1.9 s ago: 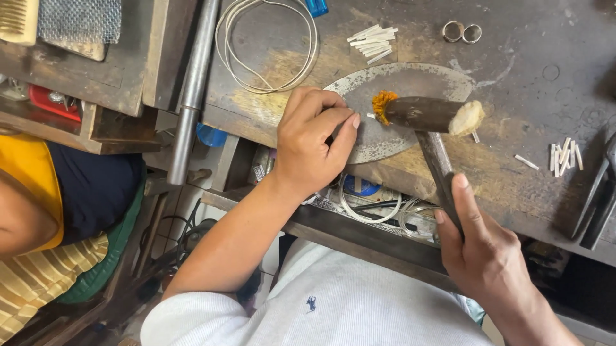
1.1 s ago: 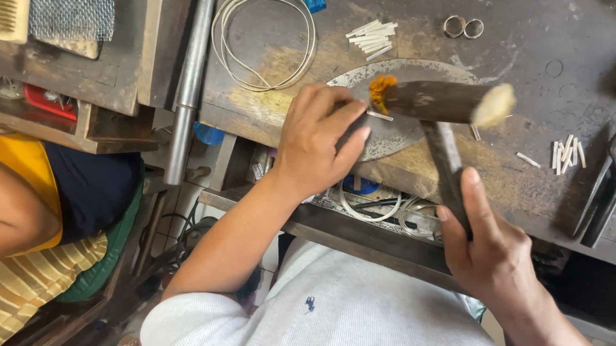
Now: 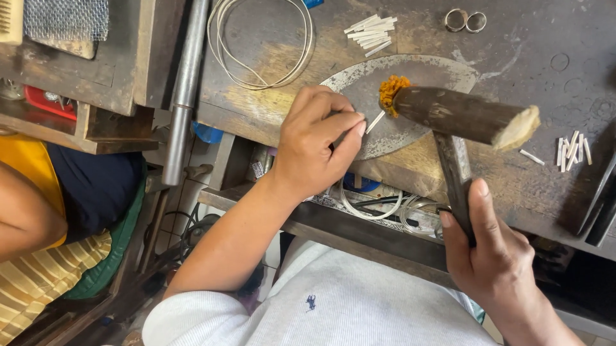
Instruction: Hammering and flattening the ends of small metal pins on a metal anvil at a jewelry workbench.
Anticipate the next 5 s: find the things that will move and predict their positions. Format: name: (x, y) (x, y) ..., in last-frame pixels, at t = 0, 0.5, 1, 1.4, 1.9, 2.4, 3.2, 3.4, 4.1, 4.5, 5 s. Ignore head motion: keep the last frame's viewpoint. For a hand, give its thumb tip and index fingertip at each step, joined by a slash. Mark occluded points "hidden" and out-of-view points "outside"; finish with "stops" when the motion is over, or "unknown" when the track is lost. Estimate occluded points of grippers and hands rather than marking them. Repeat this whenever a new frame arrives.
hammer with orange cloth band: (449, 140) (421, 140) (476, 125) (456, 130) (425, 143) (480, 145) (448, 82) (427, 91) (431, 108) (470, 108) (461, 124)
small silver pin: (374, 122) (370, 131) (381, 115) (380, 117) (384, 117) (388, 118) (391, 208) (384, 207) (410, 216) (384, 106) (379, 105)
left hand: (361, 120)/(360, 123) (364, 130)/(356, 138) (384, 156)/(379, 135) (377, 136)/(369, 129) (359, 119)/(357, 121) (387, 155)/(385, 120) (386, 210)/(389, 209) (380, 207)/(383, 209) (393, 221)/(388, 225) (362, 115)/(360, 127) (362, 106)/(355, 123)
right hand: (450, 219)/(484, 190) (435, 220)/(455, 185) (463, 217)/(506, 183) (451, 216)/(485, 185) (439, 224)/(458, 189) (454, 233)/(502, 204) (400, 209)/(465, 130) (391, 213)/(449, 139) (428, 219)/(473, 155) (468, 204)/(510, 161) (464, 208)/(500, 178)

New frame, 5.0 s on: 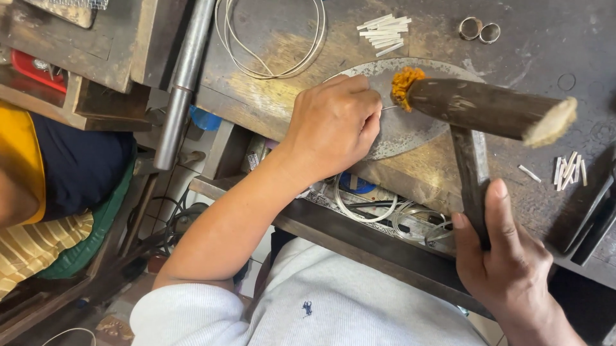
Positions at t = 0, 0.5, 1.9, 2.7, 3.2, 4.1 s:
hammer with orange cloth band: (467, 135) (445, 132) (525, 35) (440, 131) (441, 135) (482, 135)
small silver pin: (388, 108) (384, 110) (425, 175) (382, 113) (382, 112) (383, 125)
left hand: (371, 107)/(361, 123) (372, 110)/(360, 123) (411, 173)/(409, 180) (372, 108)/(362, 119) (370, 109)/(363, 119) (368, 137)/(371, 140)
right hand: (462, 218)/(502, 192) (451, 215)/(481, 181) (431, 174)/(543, 126) (452, 217)/(480, 184) (453, 217)/(482, 185) (463, 229)/(507, 199)

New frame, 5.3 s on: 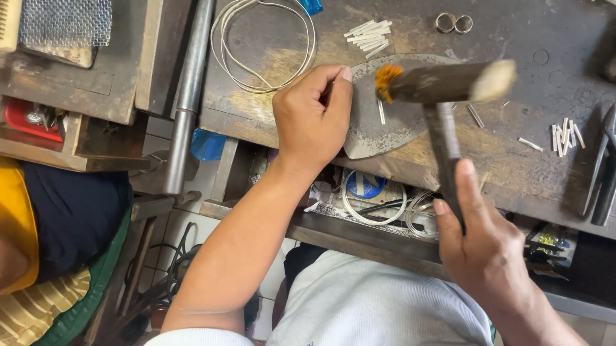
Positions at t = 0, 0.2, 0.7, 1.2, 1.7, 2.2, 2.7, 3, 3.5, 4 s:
hammer with orange cloth band: (438, 111) (426, 107) (435, 106) (423, 114) (450, 133) (491, 105) (542, 69) (553, 63) (551, 69) (489, 163)
left hand: (344, 75)/(353, 86) (344, 75)/(353, 84) (339, 75)/(350, 88) (343, 75)/(348, 93) (349, 80)/(362, 91) (405, 154)/(384, 110) (392, 147)/(391, 138) (376, 52)/(385, 47) (388, 51)/(390, 15) (560, 129)/(564, 113)
right hand: (441, 209)/(469, 166) (440, 205)/(461, 160) (447, 204)/(474, 161) (441, 212)/(463, 165) (453, 216)/(480, 181) (510, 169)/(497, 193) (513, 175)/(565, 109) (523, 177)/(570, 110) (520, 180)/(578, 113) (526, 231)/(574, 182)

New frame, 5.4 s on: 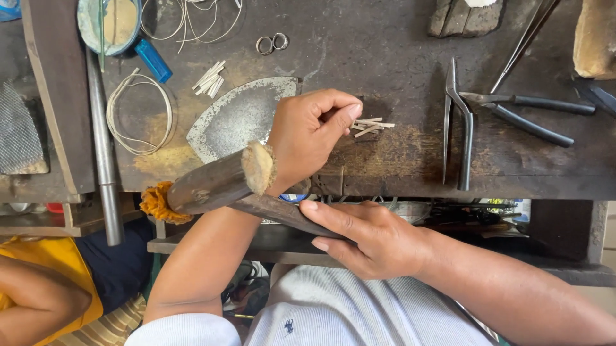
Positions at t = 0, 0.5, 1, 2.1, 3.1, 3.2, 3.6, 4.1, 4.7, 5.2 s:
hammer with orange cloth band: (236, 195) (293, 159) (300, 112) (260, 132) (262, 146) (259, 148) (288, 149) (311, 122) (280, 130) (253, 140)
small silver pin: hidden hidden (177, 166) (159, 172) stops
left hand: (356, 106)/(363, 111) (210, 138)/(216, 138) (200, 171)/(195, 160) (172, 172)/(179, 169) (166, 174)/(178, 169) (166, 173)/(177, 168) (189, 174)/(184, 164) (211, 173)/(204, 173) (158, 143)/(166, 141) (150, 143)/(155, 141)
right hand: (318, 241)/(299, 202) (334, 228)/(333, 180) (335, 196)/(333, 157) (306, 204)/(293, 167) (305, 214)/(293, 178) (304, 216)/(288, 182) (319, 217)/(312, 184) (338, 208)/(338, 171) (316, 205)/(311, 170) (295, 210)/(280, 176)

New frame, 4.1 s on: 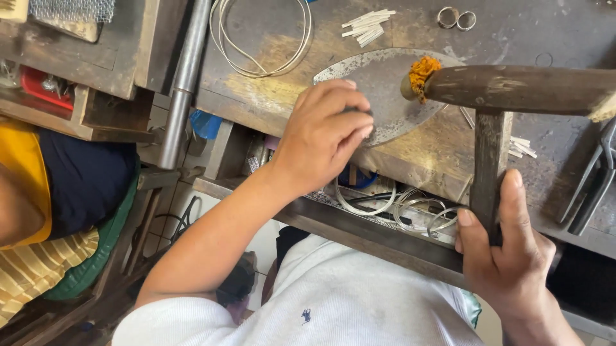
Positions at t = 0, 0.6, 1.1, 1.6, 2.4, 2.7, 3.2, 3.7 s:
hammer with orange cloth band: (494, 120) (446, 114) (416, 113) (412, 124) (501, 116) (493, 114) (492, 117) (452, 119)
small silver pin: (357, 109) (357, 109) (357, 109) (357, 109) (365, 110) (371, 106) (381, 98) (384, 95)
left hand: (373, 131)/(368, 129) (334, 71)/(340, 74) (330, 67)/(335, 68) (331, 68)/(335, 71) (377, 144)/(362, 114) (389, 138)/(377, 138) (385, 122)/(377, 115) (372, 97)/(368, 91)
right hand: (470, 215)/(516, 181) (449, 205)/(480, 170) (428, 203)/(451, 164) (426, 210)/(444, 171) (472, 210)/(521, 174) (468, 211)/(511, 175) (468, 211)/(525, 169) (450, 204)/(492, 152)

